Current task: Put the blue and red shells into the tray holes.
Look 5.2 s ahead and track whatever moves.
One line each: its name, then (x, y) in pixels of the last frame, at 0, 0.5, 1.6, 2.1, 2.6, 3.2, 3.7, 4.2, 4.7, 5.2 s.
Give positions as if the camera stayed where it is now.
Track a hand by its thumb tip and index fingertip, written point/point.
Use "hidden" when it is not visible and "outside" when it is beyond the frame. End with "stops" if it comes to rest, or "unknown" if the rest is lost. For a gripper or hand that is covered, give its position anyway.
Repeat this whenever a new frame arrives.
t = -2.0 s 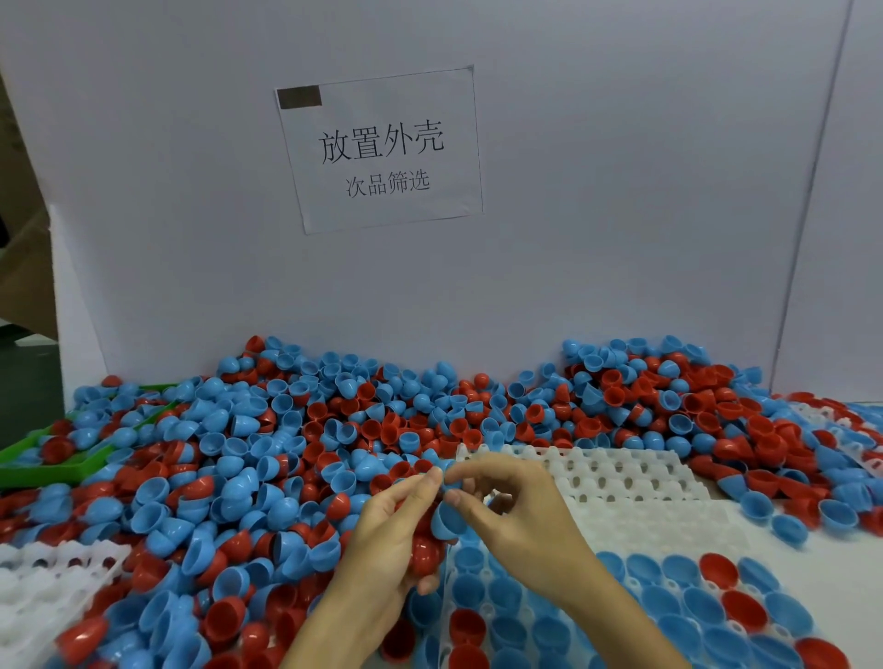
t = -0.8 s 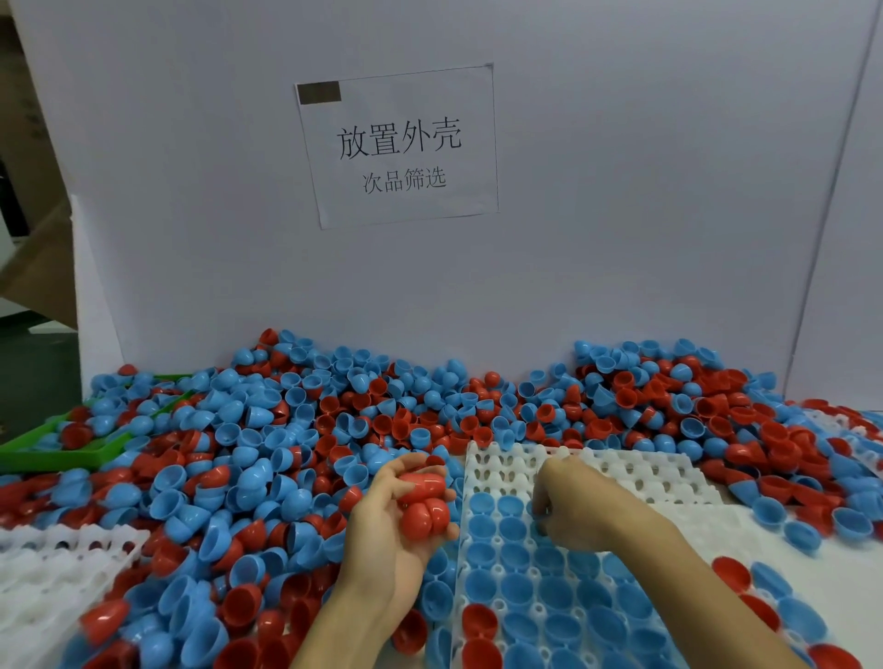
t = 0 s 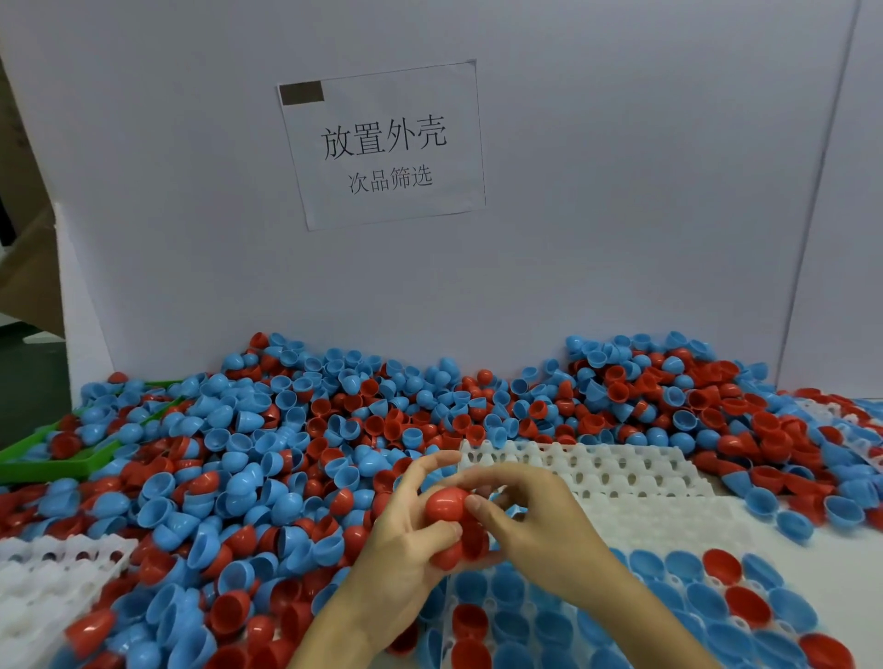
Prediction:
red double-cup shell: (450, 505) (477, 495) (475, 493) (570, 483) (564, 520) hidden hidden hidden hidden hidden
red double-cup shell: hidden hidden hidden hidden hidden (451, 499) (479, 491) (463, 475) (468, 487) (508, 476)
handful of red shells: (450, 534) (419, 513) (433, 531) (419, 509) (415, 503) (429, 505) (424, 511) (417, 522) (422, 528) hidden
left hand: (471, 535)/(470, 459) (433, 511)/(451, 473) (473, 493)/(483, 499) (436, 495)/(427, 468) (419, 468)/(423, 461) (448, 484)/(450, 457) (457, 487)/(458, 451) (453, 474)/(446, 458) (465, 487)/(458, 469) (457, 485)/(473, 475)
right hand: (464, 495)/(443, 487) (486, 469)/(464, 466) (475, 494)/(461, 488) (571, 476)/(565, 484) (579, 514)/(569, 514) (475, 500)/(446, 481) (483, 481)/(486, 472) (472, 480)/(482, 493) (465, 506)/(494, 485) (513, 476)/(500, 469)

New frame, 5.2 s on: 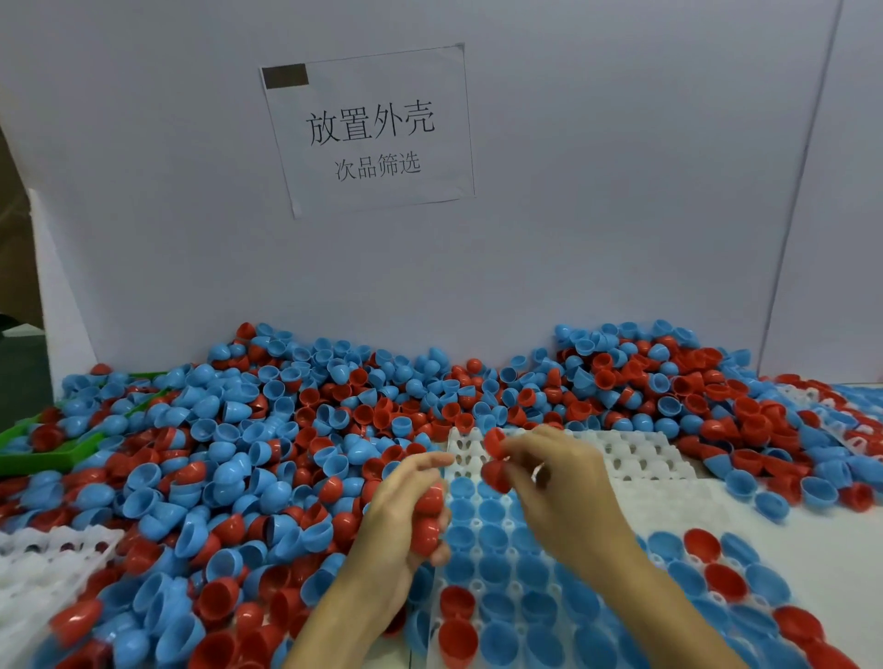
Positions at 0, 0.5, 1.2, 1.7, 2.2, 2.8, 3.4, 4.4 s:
red double-cup shell: (495, 461) (579, 505) (582, 505) hidden hidden (582, 504) stops
red double-cup shell: (428, 519) (435, 494) (446, 479) (476, 480) (482, 495) (572, 439) (608, 504) (607, 503)
left hand: (445, 471)/(462, 461) (437, 469)/(435, 454) (435, 462)/(442, 439) (468, 490)/(473, 456) (472, 477)/(476, 459) (449, 470)/(449, 461) (432, 476)/(444, 466) (388, 558)/(406, 455)
right hand: (501, 461)/(488, 455) (594, 501)/(579, 494) (590, 495)/(584, 488) (479, 457)/(477, 499) (474, 487)/(463, 483) (570, 439)/(556, 433) (628, 509)/(616, 505) (599, 461)/(579, 442)

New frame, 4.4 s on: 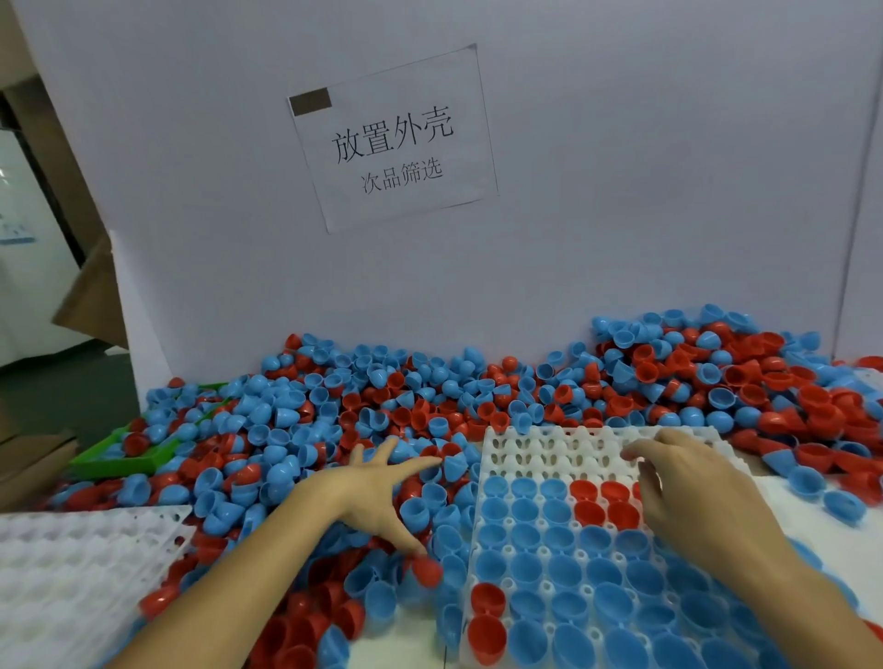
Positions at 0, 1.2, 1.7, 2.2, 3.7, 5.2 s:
left hand: (423, 554)/(440, 455) (381, 666)/(457, 591) (437, 569)/(439, 478) (433, 529)/(436, 459) (406, 511)/(394, 444) (434, 488)/(413, 457)

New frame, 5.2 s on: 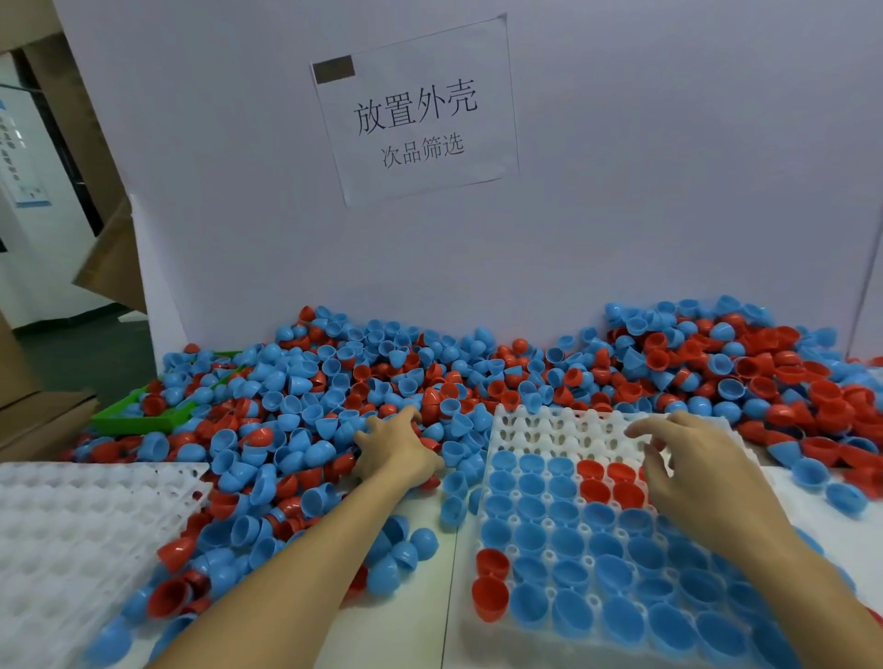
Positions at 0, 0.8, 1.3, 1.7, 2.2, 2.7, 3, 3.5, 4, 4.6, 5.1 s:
handful of blue and red shells: (402, 426) (390, 421) (479, 448) (485, 460) (457, 447) (459, 446) (462, 447) (467, 449) (494, 453) (483, 453) (495, 457)
blue double-cup shell: hidden hidden (520, 469) (524, 490) (534, 463) (685, 421) (695, 457) (690, 488) hidden hidden hidden
red double-cup shell: hidden hidden hidden hidden (489, 432) (495, 431) (500, 435) (505, 437) (533, 443) (559, 443) (572, 440)
blue double-cup shell: hidden hidden hidden hidden (445, 408) (447, 408) (451, 410) (456, 410) (494, 406) (484, 409) (496, 414)
left hand: (441, 461)/(423, 430) (378, 393)/(380, 401) (490, 423)/(477, 430) (489, 428)/(487, 436) (460, 418)/(455, 422) (458, 416)/(456, 421) (460, 417)/(459, 419) (467, 418)/(465, 414) (504, 432)/(491, 439) (498, 429)/(486, 435) (512, 437)/(498, 440)
right hand: (645, 444)/(623, 425) (635, 444)/(614, 426) (540, 443)/(526, 438) (517, 478)/(517, 463) (532, 469)/(520, 454) (691, 421)/(680, 406) (702, 455)/(689, 445) (700, 496)/(684, 488) (579, 440)/(560, 432) (576, 460)/(579, 465) (569, 455)/(556, 436)

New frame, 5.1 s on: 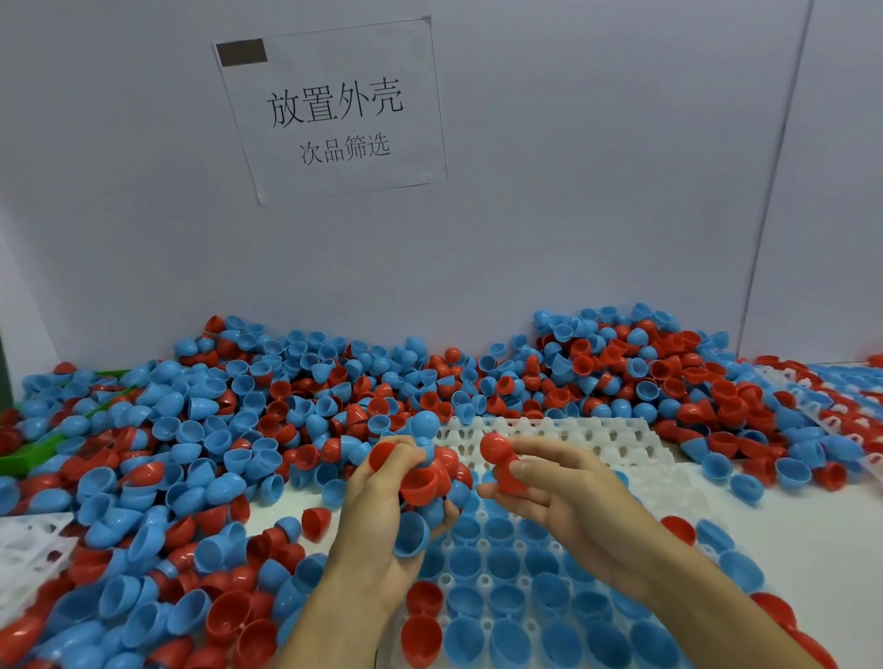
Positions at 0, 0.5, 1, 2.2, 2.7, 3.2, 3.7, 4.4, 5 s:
red double-cup shell: (504, 462) (523, 450) (652, 425) (651, 492) stops
red double-cup shell: hidden hidden hidden (401, 471) (417, 480) (420, 478) (446, 472) (471, 481) (563, 412)
left hand: (442, 456)/(428, 460) (436, 453)/(427, 456) (437, 453)/(427, 454) (439, 452)/(427, 457) (444, 456)/(439, 463) (457, 445)/(448, 463) (429, 424)/(437, 450) (431, 434)/(427, 447) (427, 435)/(426, 448)
right hand: (502, 470)/(488, 451) (521, 462)/(509, 444) (647, 425)/(645, 414) (619, 445)/(604, 436) (442, 522)/(437, 498) (436, 517)/(431, 522) (477, 483)/(458, 487) (468, 492)/(463, 470) (563, 410)/(558, 406)

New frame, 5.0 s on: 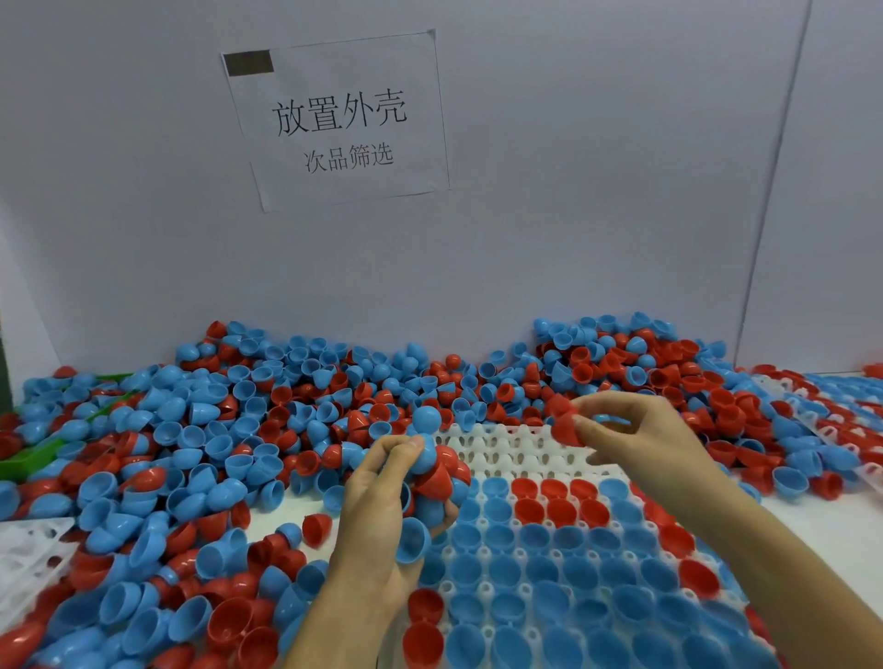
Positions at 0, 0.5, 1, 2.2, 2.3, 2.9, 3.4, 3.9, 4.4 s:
handful of blue and red shells: (430, 483) (434, 483) (435, 484) (455, 499) (450, 496) (439, 490) (432, 489) (386, 475) (384, 475)
red double-cup shell: (566, 421) (685, 487) (684, 504) hidden hidden (684, 501) stops
blue double-cup shell: (425, 433) (431, 433) (432, 434) (479, 441) (478, 437) (474, 420) (469, 426) (437, 440) hidden
left hand: (430, 443)/(429, 455) (434, 447)/(432, 459) (435, 448)/(431, 458) (481, 455)/(465, 484) (483, 455)/(456, 482) (443, 453)/(435, 472) (441, 444)/(430, 474) (382, 436)/(378, 455) (380, 437)/(372, 456)
right hand: (564, 418)/(559, 414) (682, 485)/(669, 473) (681, 503)/(663, 488) (475, 414)/(464, 431) (482, 414)/(471, 421) (489, 411)/(478, 420) (469, 425)/(469, 427) (459, 432)/(465, 439) (447, 455)/(447, 450)

